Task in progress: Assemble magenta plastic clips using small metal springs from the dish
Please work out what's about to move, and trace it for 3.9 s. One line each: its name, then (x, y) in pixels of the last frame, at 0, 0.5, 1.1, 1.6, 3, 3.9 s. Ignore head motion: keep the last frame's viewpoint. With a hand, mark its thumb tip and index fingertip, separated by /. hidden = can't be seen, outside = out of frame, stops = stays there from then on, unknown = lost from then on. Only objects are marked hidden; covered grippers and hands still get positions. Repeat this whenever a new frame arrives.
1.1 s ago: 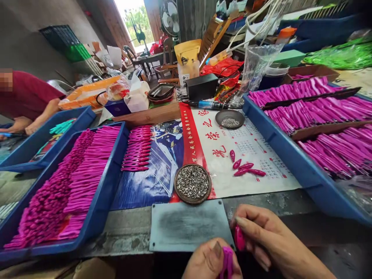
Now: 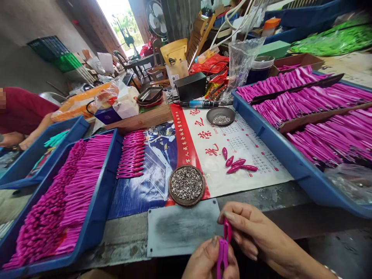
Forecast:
small magenta clip head: (227, 230) (234, 236) (225, 233) (223, 231) (224, 246) (224, 236)
long magenta plastic clip arms: (222, 257) (228, 266) (224, 265) (222, 265) (213, 263) (224, 267)
left hand: (214, 235)/(233, 257) (221, 243)/(239, 266) (218, 242)/(235, 258) (215, 239)/(232, 256) (206, 238)/(220, 253) (217, 242)/(232, 259)
right hand: (222, 211)/(225, 225) (234, 221)/(225, 223) (214, 216)/(231, 232) (213, 213)/(232, 229) (214, 238)/(225, 240) (214, 218)/(230, 228)

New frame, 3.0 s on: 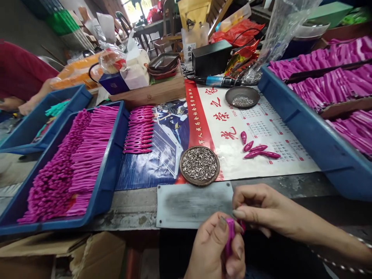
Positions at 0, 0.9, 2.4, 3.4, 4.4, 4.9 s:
small magenta clip head: (242, 225) (242, 215) (226, 215) (200, 199) (185, 193) (190, 199)
long magenta plastic clip arms: (230, 239) (239, 243) (228, 236) (203, 216) (186, 219) (191, 224)
left hand: (223, 216)/(236, 230) (234, 220)/(246, 236) (218, 215)/(230, 225) (192, 199)/(206, 204) (179, 201)/(195, 198) (182, 205)/(199, 204)
right hand: (233, 216)/(242, 219) (234, 198)/(248, 209) (212, 199)/(227, 208) (185, 184)/(205, 192) (197, 166)/(192, 167) (193, 159)/(195, 165)

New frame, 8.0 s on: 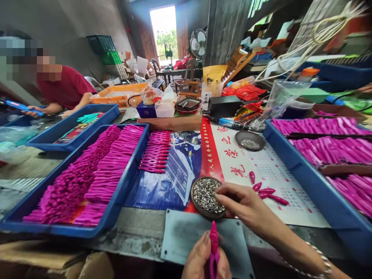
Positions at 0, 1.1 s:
small magenta clip head: (214, 235) (225, 236)
long magenta plastic clip arms: (213, 262) (224, 269)
left hand: (206, 237)/(223, 245) (221, 242)/(231, 254)
right hand: (215, 196)/(215, 204) (231, 246)/(231, 251)

